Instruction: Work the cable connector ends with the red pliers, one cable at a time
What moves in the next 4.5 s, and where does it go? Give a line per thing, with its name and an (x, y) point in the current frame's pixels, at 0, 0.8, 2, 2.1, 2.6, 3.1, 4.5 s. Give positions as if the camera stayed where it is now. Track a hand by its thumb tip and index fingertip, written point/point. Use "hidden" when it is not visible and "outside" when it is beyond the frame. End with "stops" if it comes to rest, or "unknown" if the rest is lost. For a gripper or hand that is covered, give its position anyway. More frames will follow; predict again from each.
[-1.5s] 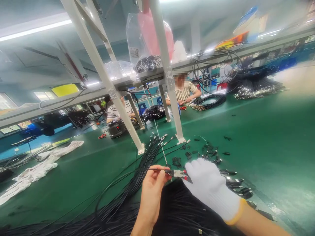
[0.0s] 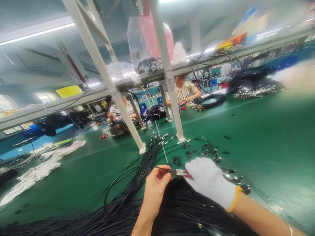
left hand: (173, 172)/(171, 168) (170, 177)/(172, 169) (166, 169)/(168, 168) (163, 166)/(164, 168) (165, 167)/(166, 171) (169, 167)/(170, 174) (177, 171)/(175, 187)
right hand: (186, 174)/(192, 174) (186, 174)/(190, 171) (188, 176)/(189, 177) (187, 174)/(189, 175) (188, 175)/(183, 164) (187, 177)/(184, 166) (186, 174)/(196, 182)

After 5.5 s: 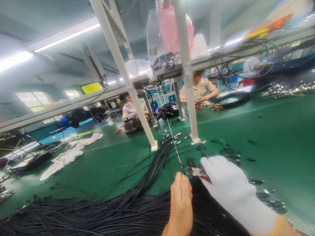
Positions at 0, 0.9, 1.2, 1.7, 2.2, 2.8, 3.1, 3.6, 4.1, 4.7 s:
red-handled pliers: (202, 174) (200, 178) (200, 180) (204, 185) (201, 179) (203, 183) (202, 179) (208, 185) (202, 179) (207, 178)
black cable with metal connector: (182, 173) (183, 172) (184, 172) (186, 174) (186, 174) (187, 174) (186, 173) (189, 176) (187, 176) (192, 183)
left hand: (188, 176)/(188, 186) (183, 183)/(181, 176) (184, 185)/(181, 176) (186, 184)/(185, 175) (185, 181)/(191, 186) (186, 184)/(185, 175) (188, 181)/(192, 182) (191, 192)/(193, 185) (188, 182)/(190, 178) (200, 184)/(197, 206)
right hand: (208, 172)/(206, 169) (206, 177)/(205, 176) (206, 181)/(205, 181) (201, 185)/(210, 192) (218, 177)/(211, 180) (201, 182)/(207, 188) (217, 180)/(209, 180) (205, 185)/(217, 196) (213, 175)/(208, 176) (207, 168)/(209, 175)

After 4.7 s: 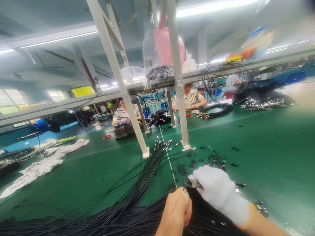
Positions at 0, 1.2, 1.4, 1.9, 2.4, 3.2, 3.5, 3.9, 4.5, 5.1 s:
red-handled pliers: (197, 184) (196, 189) stops
black cable with metal connector: (184, 190) (179, 184) (178, 182) (181, 183) (178, 182) (178, 181) (178, 180) (177, 181) (178, 181) (178, 178)
left hand: (191, 191)/(188, 214) (181, 180)/(180, 189) (179, 179)/(180, 182) (180, 180)/(183, 182) (184, 183)/(181, 179) (183, 184)/(181, 175) (182, 182)/(181, 173) (184, 183)/(182, 174) (180, 185)/(183, 178) (179, 177)/(177, 174)
right hand: (197, 174)/(199, 181) (195, 188)/(202, 192) (192, 191)/(204, 199) (199, 204)/(209, 214) (193, 195)/(206, 201) (192, 195)/(207, 199) (192, 194)/(206, 199) (192, 195)/(207, 199) (193, 197)/(205, 205) (192, 191)/(206, 200)

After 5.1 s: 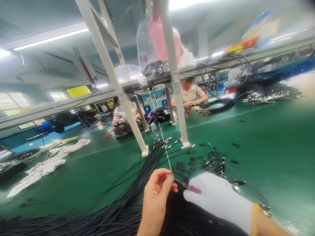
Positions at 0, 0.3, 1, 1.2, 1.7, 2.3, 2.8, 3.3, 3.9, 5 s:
red-handled pliers: (191, 188) (195, 182) (194, 192) (192, 190) (188, 186) (191, 183) (194, 187) (193, 182) (191, 190) (192, 185)
black cable with metal connector: (173, 178) (176, 183) (178, 187) (178, 186) (174, 184) (176, 180) (180, 181) (181, 179) (176, 182) (180, 181)
left hand: (173, 177)/(172, 174) (176, 180)/(177, 180) (179, 183)/(177, 183) (179, 184)/(178, 186) (177, 181)/(175, 190) (178, 182)/(185, 194) (179, 186)/(187, 197) (180, 188)/(189, 193) (177, 184)/(182, 196) (181, 184)/(183, 197)
right hand: (189, 190)/(202, 200) (191, 184)/(201, 192) (187, 195)/(204, 202) (187, 192)/(204, 199) (186, 186)/(193, 193) (191, 184)/(186, 175) (191, 187)/(202, 198) (191, 198)/(209, 212) (187, 188)/(195, 198) (189, 200)/(206, 216)

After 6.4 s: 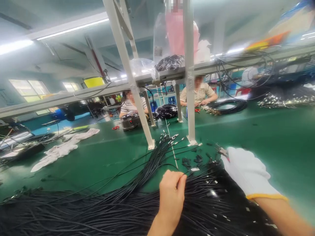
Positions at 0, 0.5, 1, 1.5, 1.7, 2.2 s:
red-handled pliers: (224, 154) (213, 163) (213, 166) (210, 172) (211, 175) (208, 176)
left hand: (184, 175)/(188, 181) (183, 174)/(189, 186) (188, 178)/(194, 179) (185, 178)/(190, 177) (185, 178)/(190, 179) (190, 177)/(197, 184)
right hand: (223, 155)/(228, 159) (202, 161)/(201, 162) (199, 166)/(196, 169) (202, 169)/(196, 168) (203, 170)/(196, 167) (199, 171)/(193, 171)

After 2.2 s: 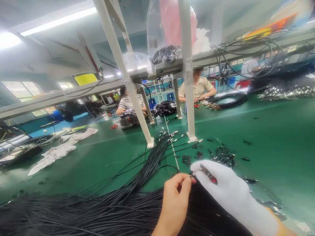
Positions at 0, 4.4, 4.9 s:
red-handled pliers: (209, 174) hidden (201, 171)
black cable with metal connector: (191, 176) (177, 168) (179, 170)
left hand: (191, 176)/(198, 183) (182, 171)/(184, 173) (183, 171)/(183, 178)

